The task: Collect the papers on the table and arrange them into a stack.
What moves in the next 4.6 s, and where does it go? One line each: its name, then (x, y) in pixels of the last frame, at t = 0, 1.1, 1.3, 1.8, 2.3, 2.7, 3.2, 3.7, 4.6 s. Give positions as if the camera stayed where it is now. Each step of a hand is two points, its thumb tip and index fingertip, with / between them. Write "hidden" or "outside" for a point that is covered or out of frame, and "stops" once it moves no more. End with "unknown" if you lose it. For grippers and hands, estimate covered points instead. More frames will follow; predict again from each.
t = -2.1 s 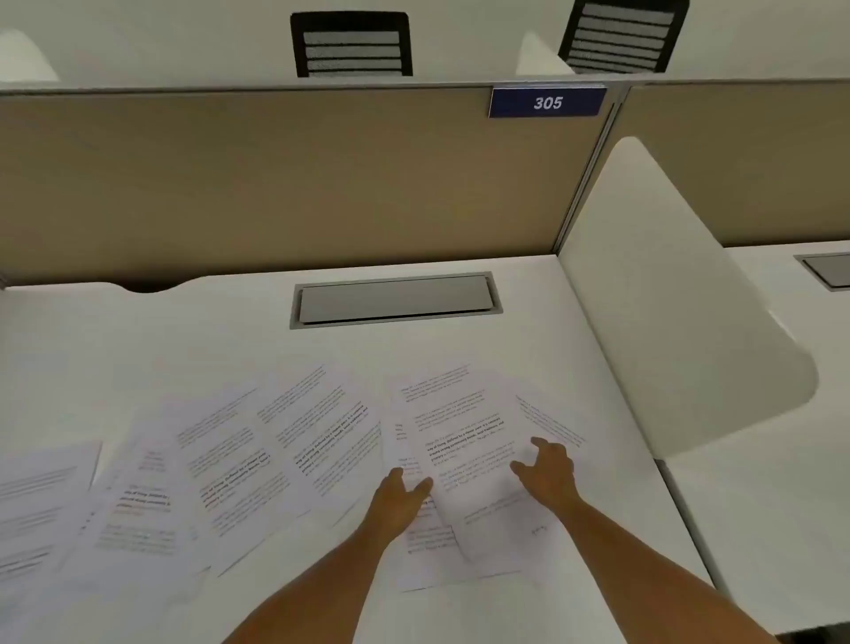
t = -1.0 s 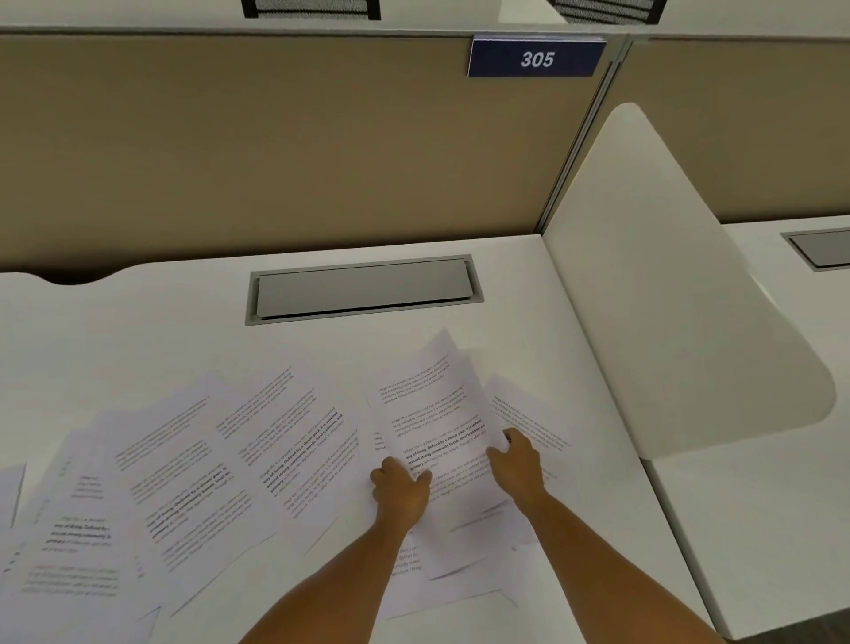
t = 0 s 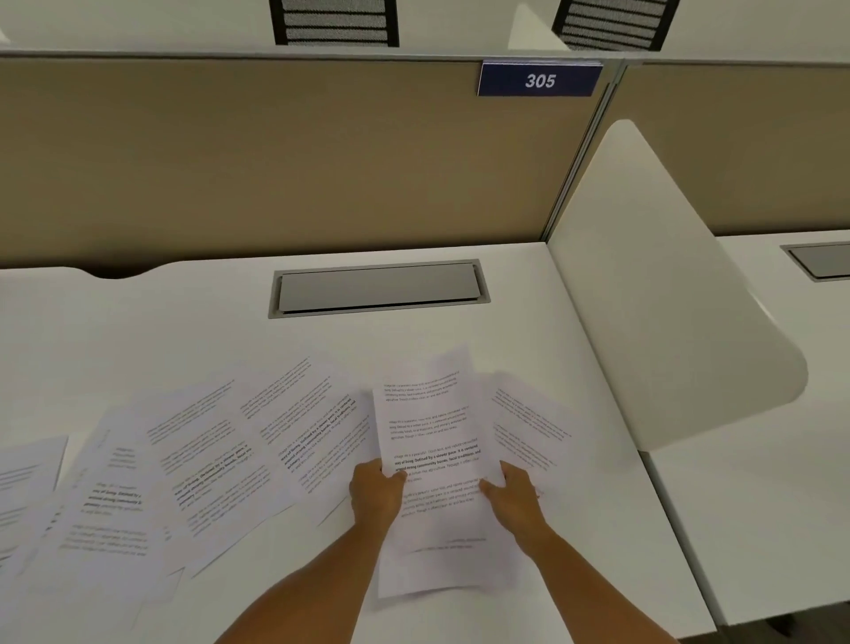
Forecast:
stack of printed papers: (438, 478) (435, 483) (439, 482) (484, 483) (515, 480) (507, 468) (497, 470) (444, 449) (317, 421)
left hand: (403, 473)/(400, 469) (400, 479)/(398, 465) (400, 477)/(396, 463) (437, 453)/(435, 433) (474, 451)/(479, 446) (474, 444)/(455, 415) (466, 445)/(449, 431) (412, 423)/(406, 413) (281, 441)/(273, 437)
right hand: (480, 481)/(489, 464) (476, 485)/(477, 474) (476, 487)/(472, 474) (500, 502)/(502, 480) (532, 508)/(535, 491) (534, 494)/(550, 487) (532, 489)/(539, 479) (483, 452)/(484, 431) (354, 396)/(342, 390)

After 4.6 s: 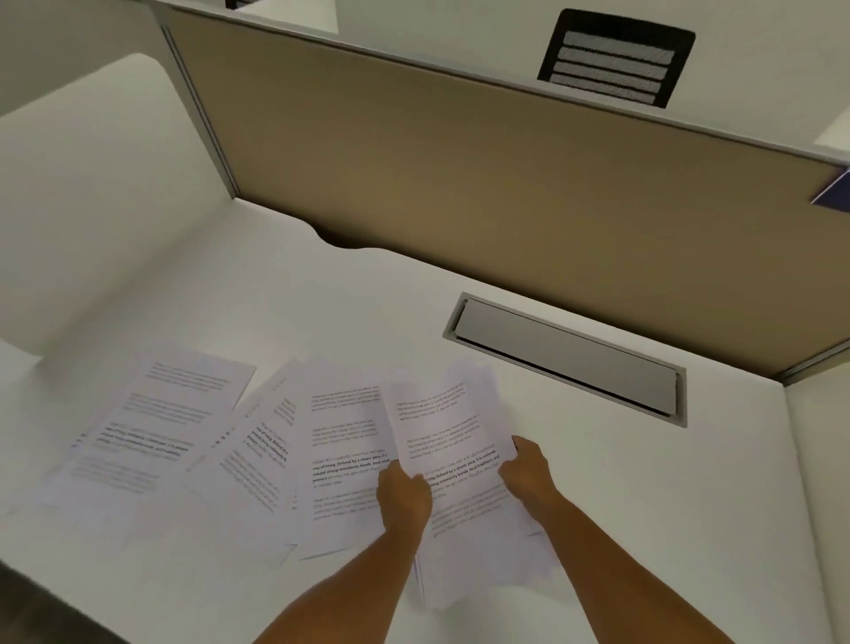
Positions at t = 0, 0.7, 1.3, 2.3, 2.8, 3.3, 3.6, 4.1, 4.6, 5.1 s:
stack of printed papers: (461, 478) (452, 475) (438, 470) (357, 461) (358, 462) (359, 467) (358, 481) (324, 494) (296, 473) (279, 473)
left hand: (418, 477)/(409, 465) (414, 472)/(397, 463) (401, 467)/(397, 456) (308, 453)/(301, 450) (319, 456)/(305, 451) (320, 455)/(314, 449) (321, 465)/(293, 440) (281, 460)/(268, 440) (262, 434)/(271, 420) (253, 429)/(255, 405)
right hand: (504, 469)/(493, 455) (487, 460)/(491, 448) (469, 464)/(470, 446) (401, 440)/(404, 431) (385, 437)/(409, 428) (389, 446)/(408, 431) (398, 468)/(399, 466) (359, 496)/(372, 484) (322, 493)/(355, 481) (299, 482)/(337, 480)

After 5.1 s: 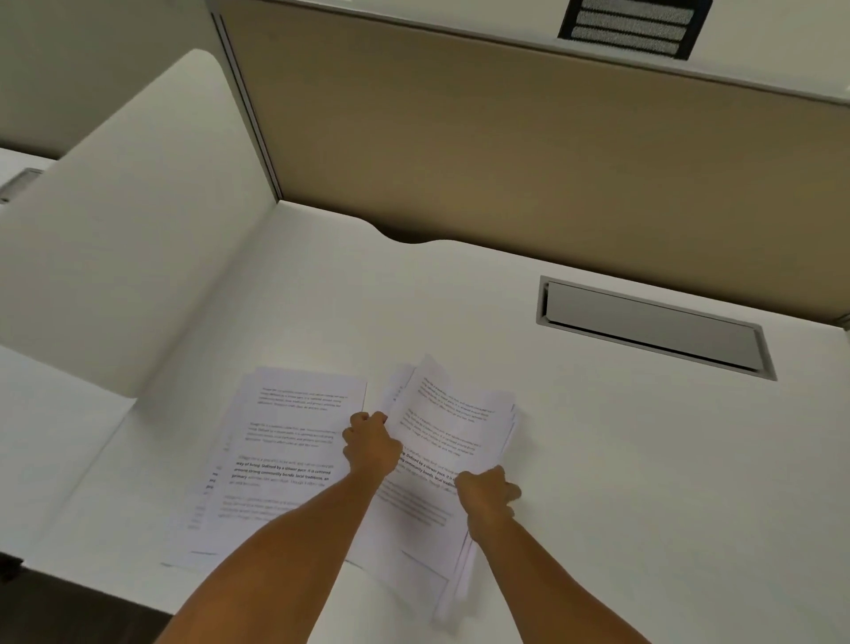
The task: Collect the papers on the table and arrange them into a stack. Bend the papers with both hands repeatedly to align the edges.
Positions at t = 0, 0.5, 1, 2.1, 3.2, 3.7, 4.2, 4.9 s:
stack of printed papers: (432, 481) (431, 478) (427, 479) (285, 475) (286, 483) (324, 468) (494, 421) (620, 445)
left hand: (394, 442)/(382, 417) (398, 444)/(389, 429) (396, 452)/(390, 441) (241, 450)/(236, 443) (250, 466)/(215, 452) (283, 464)/(267, 441) (458, 439)/(449, 404) (588, 448)/(575, 427)
right hand: (460, 487)/(487, 479) (447, 475)/(482, 474) (458, 485)/(476, 477) (317, 469)/(312, 459) (309, 474)/(322, 466) (363, 458)/(362, 435) (535, 429)/(538, 408) (650, 461)/(652, 444)

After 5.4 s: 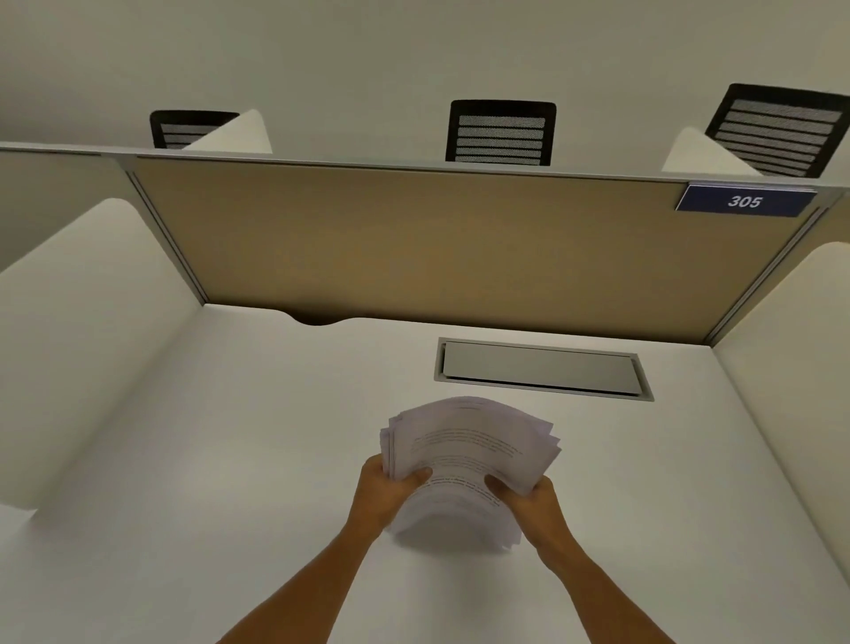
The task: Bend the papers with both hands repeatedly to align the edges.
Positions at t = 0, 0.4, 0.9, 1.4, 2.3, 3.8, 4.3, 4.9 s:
left hand: (431, 467)/(419, 448) (423, 465)/(413, 453) (432, 475)/(420, 463) (428, 494)/(412, 474) (424, 490)/(415, 483) (402, 466)/(390, 458) (398, 496)/(388, 481) (392, 493)/(383, 475)
right hand: (487, 479)/(493, 460) (499, 473)/(503, 456) (488, 474)/(492, 457) (476, 490)/(482, 471) (489, 488)/(488, 472) (515, 493)/(510, 469) (500, 500)/(504, 485) (504, 498)/(510, 479)

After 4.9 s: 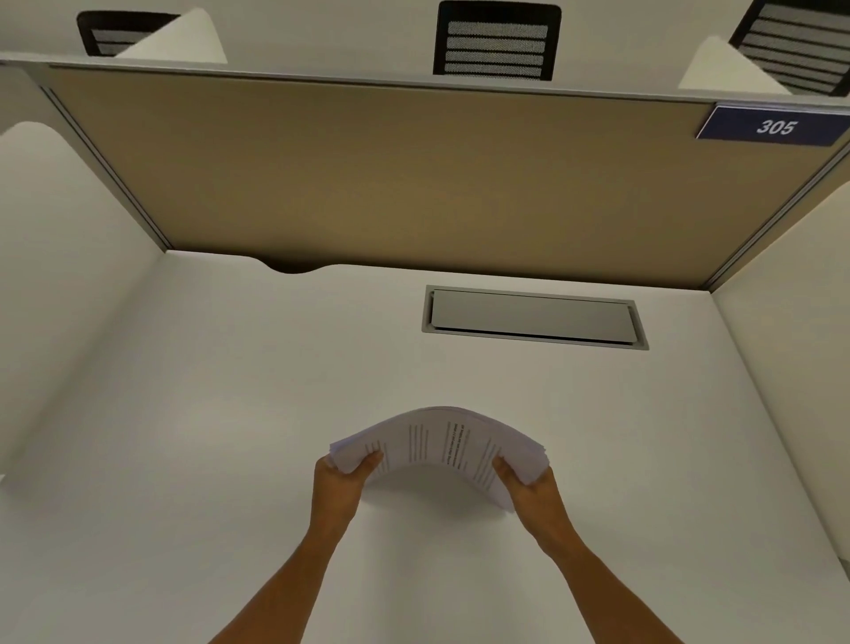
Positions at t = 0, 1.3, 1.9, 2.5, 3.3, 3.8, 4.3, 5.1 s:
stack of printed papers: (438, 441) (435, 445) (438, 449) (457, 462) (460, 461) (457, 456) stops
left hand: (379, 455)/(368, 438) (375, 446)/(363, 439) (384, 469)/(366, 447) (408, 426)/(370, 346) (425, 439)/(422, 431) (424, 439)/(413, 408) (434, 442)/(421, 416) (427, 449)/(427, 435)
right hand: (495, 458)/(502, 438) (496, 451)/(497, 434) (492, 467)/(500, 440) (497, 431)/(500, 447) (526, 435)/(520, 430) (499, 443)/(497, 418) (493, 443)/(491, 422) (491, 440)/(485, 423)

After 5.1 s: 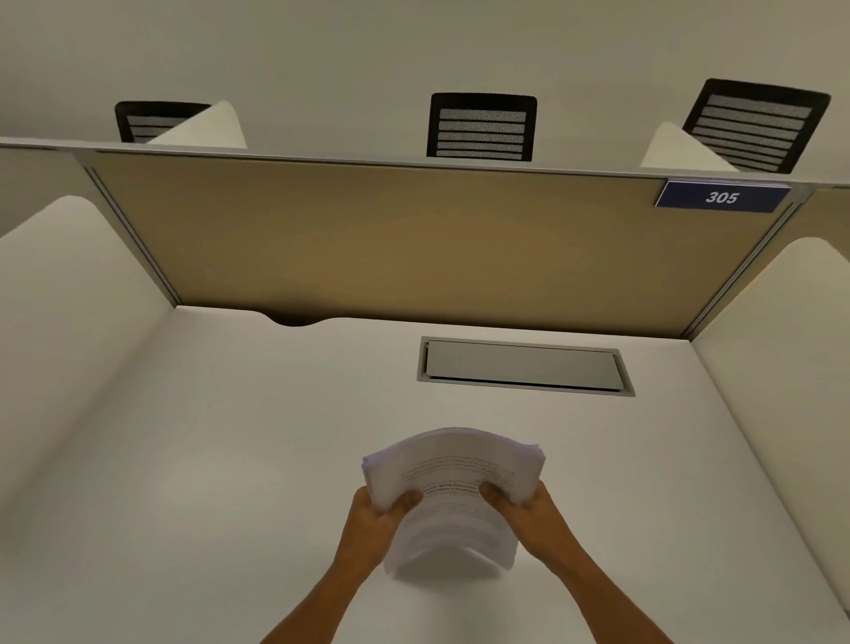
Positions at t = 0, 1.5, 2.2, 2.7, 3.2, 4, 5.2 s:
stack of printed papers: (452, 494) (482, 513) (443, 457) (442, 466) (435, 475) (440, 466) (437, 468)
left hand: (420, 491)/(420, 478) (432, 473)/(442, 445) (383, 451)/(381, 455) (382, 458)/(379, 457) (376, 476)/(371, 468) (391, 496)/(382, 480) (386, 496)/(373, 477)
right hand: (481, 482)/(476, 466) (485, 479)/(486, 474) (517, 489)/(505, 471) (514, 471)/(502, 474) (502, 482)/(495, 479) (490, 491)/(496, 480) (488, 492)/(491, 477)

